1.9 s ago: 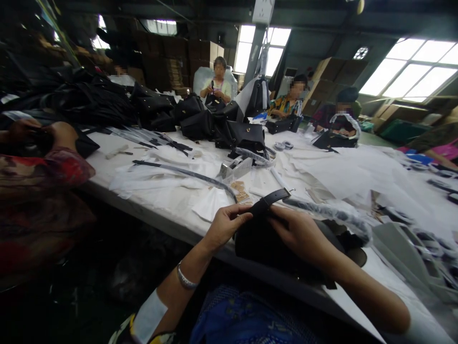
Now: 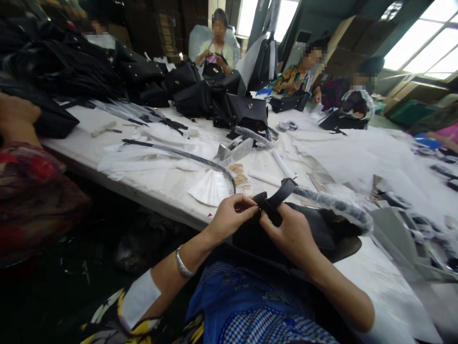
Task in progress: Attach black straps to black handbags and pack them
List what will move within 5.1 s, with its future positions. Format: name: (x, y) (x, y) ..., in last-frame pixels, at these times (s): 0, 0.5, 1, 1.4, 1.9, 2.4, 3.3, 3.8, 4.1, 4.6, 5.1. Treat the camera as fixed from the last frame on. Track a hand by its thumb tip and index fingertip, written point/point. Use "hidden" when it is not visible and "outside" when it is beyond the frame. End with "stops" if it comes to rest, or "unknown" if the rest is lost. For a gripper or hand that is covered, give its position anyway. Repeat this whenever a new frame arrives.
black handbag with gold clasp: (301, 234) (305, 239) (402, 279) (390, 280) (377, 274) (367, 271) (416, 290) (451, 287) (443, 276) (446, 287) outside
black strap in plastic sleeve: (318, 198) (339, 206) (376, 190) (428, 202) (427, 212) (424, 214) (455, 208) (411, 203) (386, 198) (395, 198) (398, 207)
left hand: (260, 210)/(257, 208) (296, 185)/(288, 197) (320, 187)/(317, 185) (335, 193)/(324, 196) (337, 201)/(324, 202) (345, 206)/(326, 206) (356, 196)/(344, 187) (371, 189)/(334, 203) (352, 187)/(319, 204) (339, 202)/(338, 183) (343, 198)/(337, 198)
right hand: (263, 212)/(261, 209) (327, 222)/(316, 230) (333, 196)/(310, 181) (380, 182)/(357, 182) (426, 225)/(387, 212) (385, 211)/(351, 203) (320, 212)/(294, 198) (336, 210)/(298, 215) (325, 209)/(294, 226) (315, 216)/(288, 224) (318, 230)/(292, 238)

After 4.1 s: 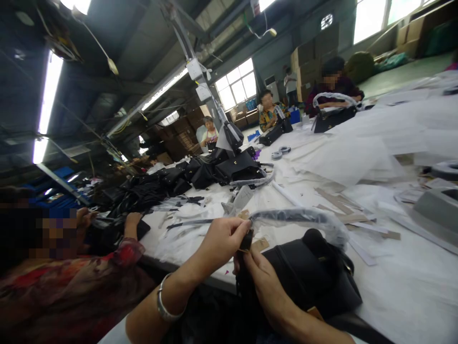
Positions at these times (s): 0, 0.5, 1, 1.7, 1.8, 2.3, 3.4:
black handbag with gold clasp: (301, 277) (300, 273) (300, 271) (301, 270) (302, 269) (287, 277) (296, 275)
black strap in plastic sleeve: (297, 216) (303, 214) (304, 221) (302, 220) (298, 218) (301, 222) (281, 233)
left hand: (254, 222)/(253, 239) (252, 236)/(250, 222) (244, 235)/(247, 234) (236, 258)/(246, 258) (239, 263)/(248, 266) (251, 254)/(258, 243) (252, 269)/(254, 262)
right hand: (244, 245)/(239, 264) (243, 252)/(237, 264) (243, 263)/(239, 275) (250, 260)/(243, 273) (251, 261)/(244, 268) (271, 263)/(262, 257) (321, 253)/(321, 248)

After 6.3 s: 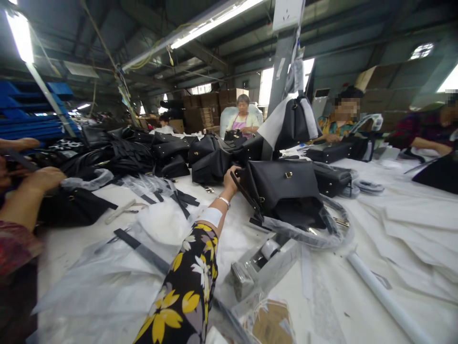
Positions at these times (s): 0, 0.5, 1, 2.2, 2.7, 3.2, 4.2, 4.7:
black handbag with gold clasp: (245, 158) (252, 128) hidden hidden hidden hidden hidden hidden
black strap in plastic sleeve: (161, 266) (161, 266) (161, 266) (161, 266) (172, 269) (209, 207) hidden hidden
left hand: (244, 174)/(241, 170) (231, 79)/(219, 89) unknown

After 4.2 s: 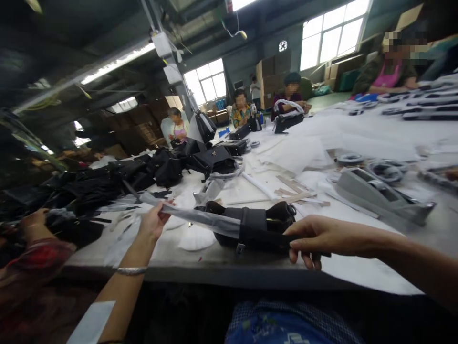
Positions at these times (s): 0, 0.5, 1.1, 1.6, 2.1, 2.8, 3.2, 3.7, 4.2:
black strap in plastic sleeve: (222, 224) (230, 231) (216, 238) (214, 242) (218, 244) (230, 238) (223, 237) (220, 239) (243, 247)
left hand: (163, 204)/(168, 202) (210, 214)/(214, 204) (235, 247)/(235, 242) (225, 247)/(239, 236) (231, 241)/(237, 246) (245, 238)/(248, 237) (257, 229)/(251, 252) (279, 220)/(265, 236) (284, 208)/(271, 221)
right hand: (289, 248)/(292, 261) (296, 244)/(295, 258) (294, 250)/(283, 251) (295, 254)/(287, 238) (294, 239)/(283, 236) (296, 252)/(288, 237) (297, 218)/(300, 241) (289, 222)/(289, 241) (294, 214)/(287, 201)

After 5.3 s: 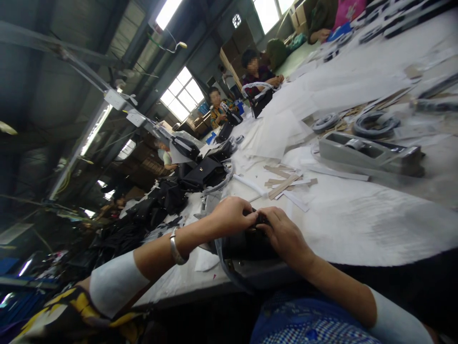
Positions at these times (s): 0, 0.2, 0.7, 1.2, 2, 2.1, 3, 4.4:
black handbag with gold clasp: (247, 239) (248, 241) (247, 242) (248, 245) (249, 241) (248, 242) (244, 244) (256, 251)
black strap in plastic sleeve: (229, 270) (230, 271) (233, 270) (233, 271) (233, 278) (232, 280) (226, 279) (242, 273)
left hand: (258, 215)/(251, 223) (260, 218)/(251, 225) (254, 219)/(242, 228) (254, 222)/(247, 230) (255, 227)/(260, 217) (254, 228)/(260, 218) (256, 238)/(255, 227) (261, 229)/(253, 227)
right hand: (260, 223)/(256, 215) (260, 226)/(258, 219) (256, 229)/(255, 221) (255, 228)/(255, 220) (261, 225)/(260, 221) (259, 224)/(259, 222) (300, 233)/(300, 234) (264, 229)/(266, 228)

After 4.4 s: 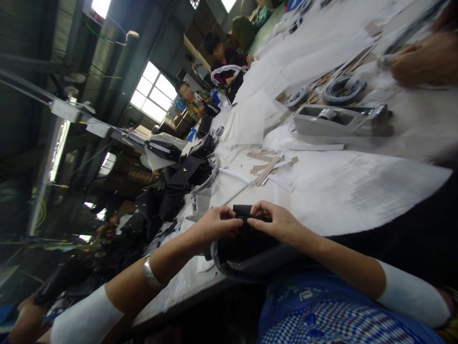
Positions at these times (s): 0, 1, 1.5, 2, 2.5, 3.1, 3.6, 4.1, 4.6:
black handbag with gold clasp: (247, 244) (245, 240) (243, 239) (240, 237) (239, 236) (215, 241) (228, 244) stops
black strap in plastic sleeve: (233, 272) (243, 263) (242, 263) (242, 262) (239, 264) (216, 256) (208, 278) (106, 310) (130, 290)
left hand: (246, 222)/(238, 221) (251, 219)/(243, 221) (249, 223)/(246, 221) (244, 224)/(246, 217) (246, 225)/(245, 218) (209, 269)/(231, 281) (196, 300)/(195, 297) (76, 327)/(96, 288) outside/(38, 339)
right hand: (249, 220)/(252, 218) (252, 218)/(253, 218) (252, 221)/(253, 220) (252, 222)/(256, 222) (252, 222)/(256, 222) (223, 253)/(206, 238) (214, 259)/(201, 254) (147, 292)/(161, 298) (184, 237)/(203, 229)

